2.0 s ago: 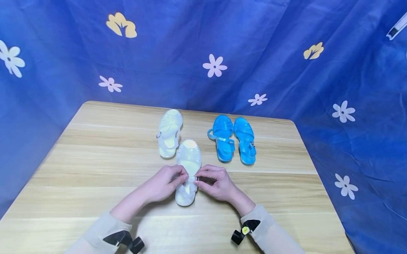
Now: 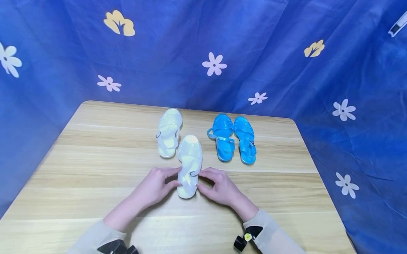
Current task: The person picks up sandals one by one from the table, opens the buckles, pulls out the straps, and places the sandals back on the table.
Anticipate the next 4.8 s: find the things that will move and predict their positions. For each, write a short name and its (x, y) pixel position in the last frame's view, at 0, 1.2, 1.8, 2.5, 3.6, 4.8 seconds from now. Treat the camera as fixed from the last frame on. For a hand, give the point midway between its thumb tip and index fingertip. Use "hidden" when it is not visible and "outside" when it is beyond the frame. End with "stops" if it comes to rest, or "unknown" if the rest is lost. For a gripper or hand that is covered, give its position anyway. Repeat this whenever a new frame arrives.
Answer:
white sandal: (189, 167) (190, 138) stops
white sandal: (169, 133) (169, 133) (169, 133) (168, 131) (165, 146) (166, 156)
left hand: (171, 177) (172, 149) (159, 147) (148, 137) (144, 154) (140, 166)
right hand: (185, 180) (187, 149) (188, 147) (165, 140) (159, 163) (164, 174)

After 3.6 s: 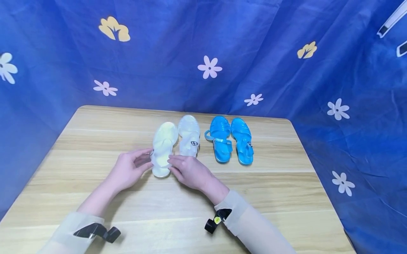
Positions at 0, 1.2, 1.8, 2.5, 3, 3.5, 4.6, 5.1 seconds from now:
white sandal: (163, 149) (163, 159) stops
left hand: (141, 157) (137, 169) (141, 168) (138, 171) (140, 170) stops
right hand: (156, 166) (162, 177) (140, 165) (143, 169) (142, 170) (142, 170) (142, 170) (142, 167)

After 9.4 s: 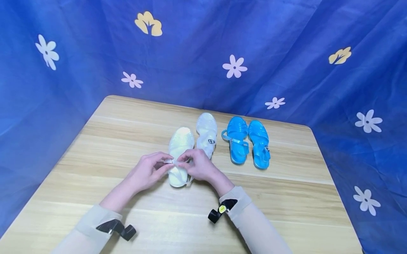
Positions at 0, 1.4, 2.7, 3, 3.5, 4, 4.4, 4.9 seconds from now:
white sandal: (180, 157) (180, 156) (180, 156) (179, 155) (178, 149) (178, 142) (181, 136) hidden
left hand: (162, 164) (162, 163) (157, 168) (158, 167) (155, 158) (154, 150) (159, 143) unknown
right hand: (166, 164) (171, 161) (179, 169) (178, 169) (172, 161) (169, 152) (176, 146) unknown

